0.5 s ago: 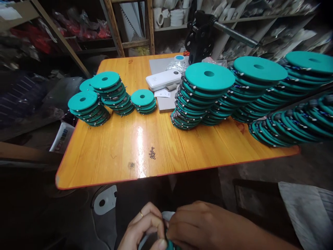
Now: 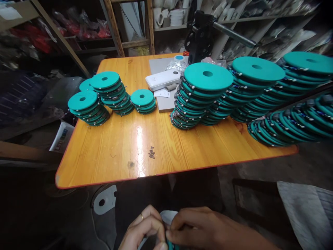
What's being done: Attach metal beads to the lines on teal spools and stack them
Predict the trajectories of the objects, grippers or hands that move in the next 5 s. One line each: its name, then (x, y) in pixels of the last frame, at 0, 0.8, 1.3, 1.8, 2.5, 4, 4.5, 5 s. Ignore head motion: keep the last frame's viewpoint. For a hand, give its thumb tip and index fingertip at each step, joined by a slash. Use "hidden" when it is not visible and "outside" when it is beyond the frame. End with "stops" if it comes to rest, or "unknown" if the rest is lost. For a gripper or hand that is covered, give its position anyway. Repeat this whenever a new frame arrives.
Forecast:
teal spool with line: (160, 199) (145, 136) (136, 95) (138, 94) (142, 94) stops
teal spool with line: (105, 81) (105, 81) (105, 81) (93, 78) (184, 152) (184, 149) stops

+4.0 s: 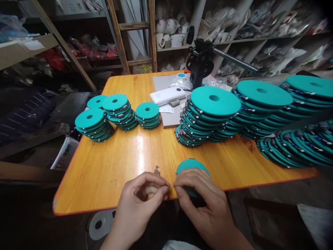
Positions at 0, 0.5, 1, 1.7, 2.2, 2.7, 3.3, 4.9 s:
teal spool with line: (192, 172) (192, 172) (192, 172) (192, 172) (192, 172) (192, 172) (192, 172) (196, 182)
left hand: (167, 186)/(165, 189) (167, 188)/(165, 188) (166, 189)/(165, 189) (164, 187)/(154, 191) (174, 194)/(174, 185) (175, 187)/(181, 189) (175, 187)/(179, 189) (173, 207)/(188, 216)
right hand: (180, 186)/(177, 192) (178, 185)/(175, 192) (178, 187)/(176, 192) (172, 194)/(168, 191) (182, 191)/(178, 193) (189, 186)/(188, 189) (188, 186)/(186, 190) (203, 199)/(209, 169)

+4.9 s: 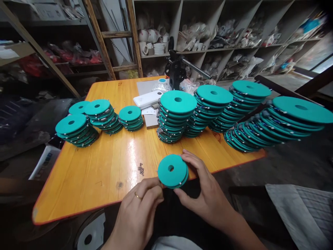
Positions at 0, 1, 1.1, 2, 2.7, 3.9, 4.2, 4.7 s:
teal spool with line: (173, 172) outside outside outside outside (136, 201) (123, 123) (122, 110)
left hand: (153, 195)/(164, 199) outside outside outside outside (130, 172)/(146, 185) (83, 163)/(96, 157) (89, 164)/(90, 157)
right hand: (179, 186)/(181, 159) (166, 249)/(160, 247) outside outside outside (151, 222)/(124, 205) (126, 140)/(119, 133) (116, 112)/(111, 108)

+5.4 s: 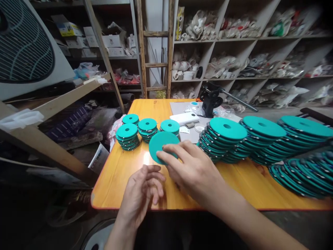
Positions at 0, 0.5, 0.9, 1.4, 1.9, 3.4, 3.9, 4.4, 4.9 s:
teal spool with line: (164, 147) (212, 189) (215, 187) stops
left hand: (150, 165)/(160, 170) (189, 194)/(189, 197) (185, 200)/(190, 200) (180, 187)/(178, 188) (191, 194)/(189, 198) (194, 199)/(193, 203) (189, 202)/(188, 208) (197, 201)/(198, 202) (200, 201)/(204, 203)
right hand: (168, 161)/(160, 154) (232, 206)/(214, 197) (195, 198)/(190, 197) (195, 198)/(189, 197) (200, 200)/(202, 209) (200, 200)/(200, 207) (200, 203)/(197, 200) (205, 202)/(203, 201) (212, 197)/(214, 202)

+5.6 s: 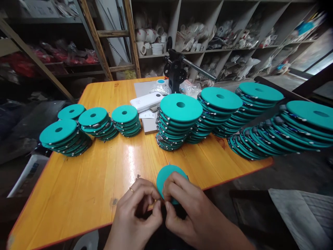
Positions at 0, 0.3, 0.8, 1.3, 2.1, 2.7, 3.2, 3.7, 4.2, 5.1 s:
teal spool with line: (172, 183) (172, 183) (172, 183) (172, 183) (172, 191) outside outside outside outside outside
left hand: (156, 199)/(158, 204) (156, 198)/(159, 204) (156, 199)/(159, 205) (151, 205)/(159, 209) (153, 216)/(162, 226) (144, 247)/outside unknown
right hand: (171, 203)/(167, 208) (172, 205)/(167, 209) (168, 202)/(166, 207) (167, 205)/(162, 206) (174, 210)/(184, 172) outside/(156, 216) outside outside outside outside

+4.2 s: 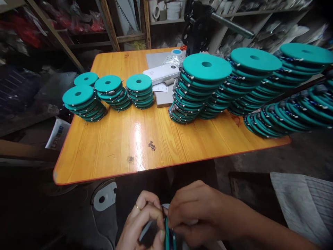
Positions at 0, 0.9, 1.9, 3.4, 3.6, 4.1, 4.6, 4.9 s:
teal spool with line: (170, 235) (172, 243) (169, 222) (135, 79) stops
teal spool with line: (108, 83) (108, 83) (108, 83) (93, 88) (118, 115) (184, 148) (183, 142) (183, 142)
left hand: (163, 224)/(161, 230) (166, 240)/(160, 243) outside/(171, 198) (72, 131)/(102, 127) (110, 142)/(121, 147) (157, 161)/(162, 164) (151, 159)/(154, 159) (148, 146)/(148, 146)
right hand: (176, 227)/(172, 229) (173, 235)/(168, 231) (178, 233)/(160, 212) (90, 101)/(75, 92) (121, 135)/(102, 124) (199, 161)/(180, 154) (168, 158)/(164, 162) (167, 156)/(165, 161)

